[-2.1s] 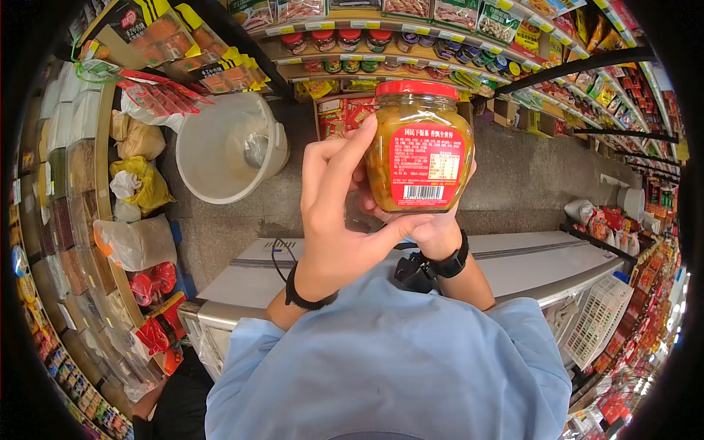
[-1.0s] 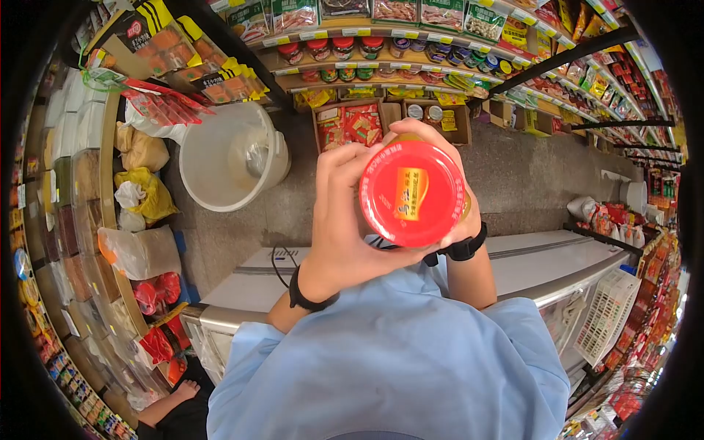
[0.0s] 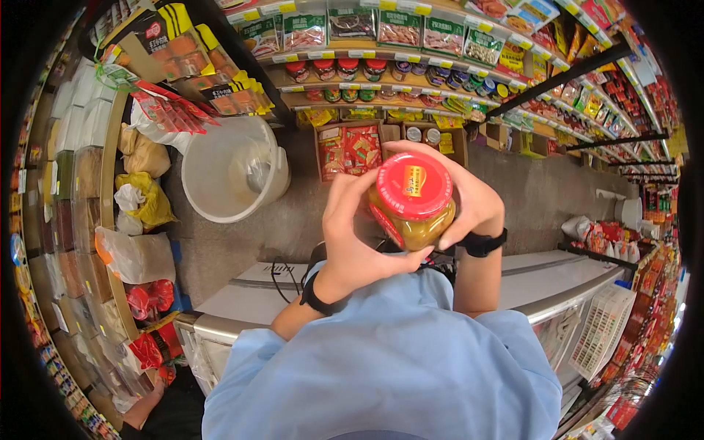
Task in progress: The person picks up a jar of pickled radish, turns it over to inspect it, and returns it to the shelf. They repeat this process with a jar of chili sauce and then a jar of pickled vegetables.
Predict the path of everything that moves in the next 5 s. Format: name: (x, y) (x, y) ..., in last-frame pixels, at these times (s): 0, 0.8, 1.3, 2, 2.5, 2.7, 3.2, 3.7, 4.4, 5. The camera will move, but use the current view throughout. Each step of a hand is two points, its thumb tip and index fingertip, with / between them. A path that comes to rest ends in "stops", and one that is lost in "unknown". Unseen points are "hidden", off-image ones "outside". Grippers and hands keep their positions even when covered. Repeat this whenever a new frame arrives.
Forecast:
red-lidded jar of yellow-green pickles: (412, 200) (285, 125) hidden hidden hidden (297, 96) stops
red-lidded jar of brown pickled radish: (298, 69) (298, 69) (298, 69) (298, 69) (298, 69) (295, 70) (277, 90) (309, 119) (390, 136) (370, 169)
left hand: (419, 245)/(384, 168) (264, 190)/(255, 185) (305, 205)/(301, 203) (310, 207)/(309, 204) (319, 214)/(316, 211) (325, 211)/(322, 208) (308, 205)/(304, 200) (238, 150)/(284, 120) (341, 163)/(366, 130) (380, 231)/(356, 160)
right hand: (442, 251)/(398, 143) (284, 116)/(296, 112) (287, 107)/(288, 96) (295, 99)/(296, 95) (289, 89)/(293, 78) (284, 75)/(294, 52) (271, 99)/(272, 77) (308, 83)/(268, 76) (407, 133)/(396, 94) (408, 159)/(379, 145)

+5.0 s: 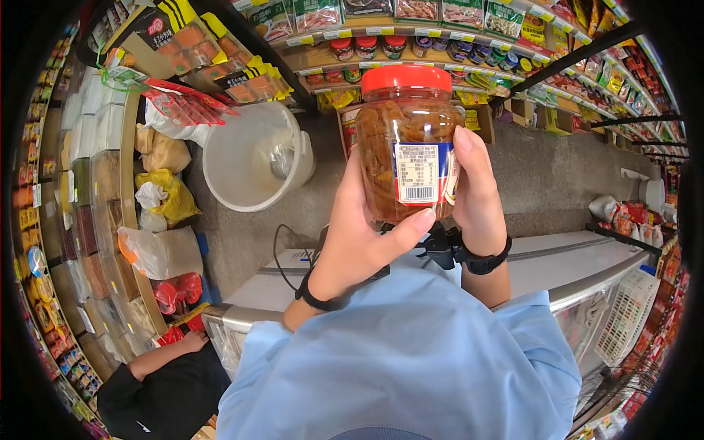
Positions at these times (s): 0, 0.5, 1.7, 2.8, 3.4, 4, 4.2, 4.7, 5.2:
red-lidded jar of brown pickled radish: (408, 145) (411, 155) (363, 155) (370, 153) (394, 145) (410, 203) (413, 155) (420, 145) (438, 138)
left hand: (429, 214)/(396, 135) (427, 228)/(392, 148) (365, 194)/(407, 197) (358, 191)/(405, 192) (382, 205)/(384, 146) (388, 240)/(359, 141) (408, 211)/(347, 118) (415, 181)/(363, 106) (442, 223)/(375, 90)
right hand: (457, 131)/(419, 117) (461, 146)/(418, 127) (399, 141)/(359, 125) (407, 137)/(367, 127) (408, 182)/(398, 127) (394, 246)/(389, 135) (427, 194)/(417, 107) (454, 125)/(385, 117) (479, 141)/(414, 91)

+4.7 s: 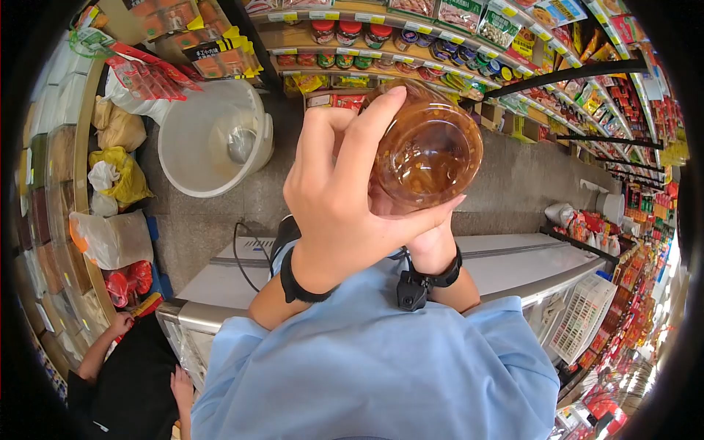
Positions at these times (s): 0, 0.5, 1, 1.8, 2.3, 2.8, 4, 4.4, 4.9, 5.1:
red-lidded jar of brown pickled radish: (426, 148) (464, 140) (446, 128) (450, 211) (428, 201) (416, 140) (580, 138) (609, 100) (581, 149) (565, 148)
left hand: (431, 192)/(399, 101) (458, 240)/(417, 85) (404, 182)/(399, 92) (415, 280)/(409, 169) (423, 289)/(388, 133) (413, 215)/(378, 94) (584, 184)/(561, 148) (504, 248)/(497, 248) (591, 152)/(554, 132) (591, 127)/(564, 109)
right hand: (464, 133)/(395, 113) (520, 166)/(443, 93) (523, 143)/(485, 96) (446, 297)/(494, 167) (434, 286)/(459, 143) (431, 213)/(430, 81) (592, 134)/(571, 109) (611, 116)/(610, 87) (593, 174)/(571, 143) (542, 163)/(502, 130)

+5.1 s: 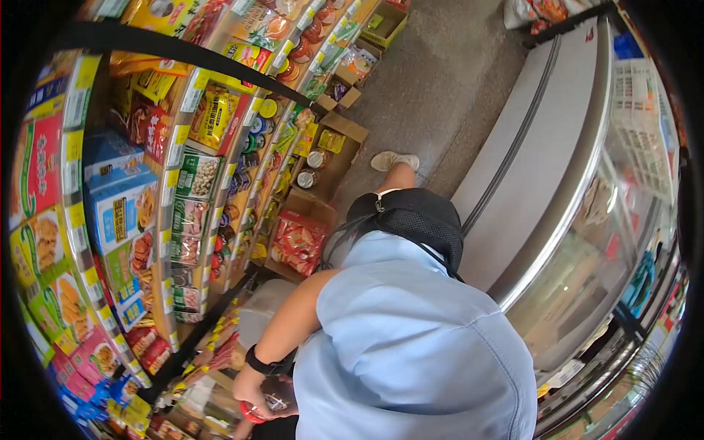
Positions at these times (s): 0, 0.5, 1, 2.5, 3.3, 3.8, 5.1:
red-lidded jar of brown pickled radish: (267, 400) (255, 369) (270, 318) (265, 277) (286, 197) (255, 212) (280, 190)
left hand: (246, 374)/(241, 349) (286, 369)/(279, 364) (278, 345)/(276, 340) (271, 303)/(272, 274) (274, 232)/(307, 169) (223, 227)/(265, 184) (239, 205)/(287, 166)
right hand: (273, 414)/(262, 399) (223, 366)/(218, 334) (113, 420)/(84, 367) (456, 234)/(450, 225) (375, 194)/(381, 149) (253, 216)/(262, 159) (411, 271)/(408, 263)

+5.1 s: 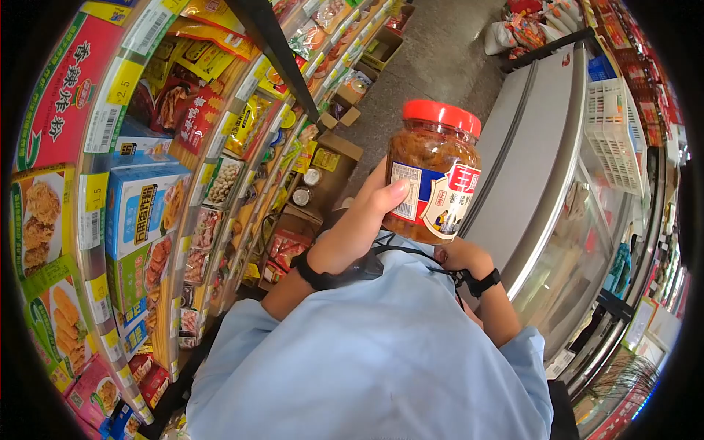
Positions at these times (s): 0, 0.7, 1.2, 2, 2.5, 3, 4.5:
red-lidded jar of brown pickled radish: (432, 172) (410, 169) (385, 182) (225, 281) (236, 351) (266, 384) (211, 312)
left hand: (402, 180)/(421, 155) (382, 180)/(400, 150) (359, 206)/(378, 168) (227, 334)/(228, 318) (259, 361)/(229, 347) (281, 391)/(270, 377) (313, 397)/(313, 389)
right hand: (445, 267)/(442, 260) (442, 253)/(438, 251) (435, 180)/(432, 165) (216, 292)/(205, 245) (230, 353)/(218, 331) (234, 383)/(244, 375) (207, 315)/(206, 305)

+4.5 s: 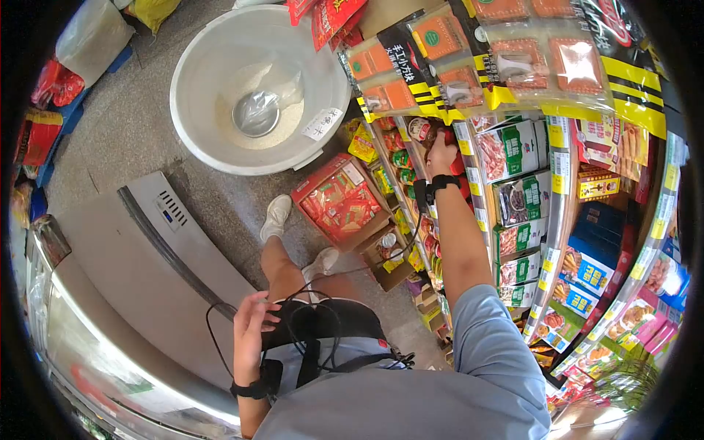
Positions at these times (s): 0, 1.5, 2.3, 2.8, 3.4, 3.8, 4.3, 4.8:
left hand: (260, 305)/(267, 295) (409, 383)/(407, 369) (424, 382)/(420, 375) (404, 392)/(398, 386) (413, 367)/(409, 360) (426, 296)/(421, 291) (428, 252)/(436, 250) (459, 250)/(476, 242)
right hand: (438, 131)/(442, 138) (373, 419)/(373, 416) (498, 342)/(501, 335) (500, 314)/(501, 315) (378, 315)/(373, 313) (377, 317)/(376, 311) (339, 289)/(341, 283) (340, 287)/(343, 280)

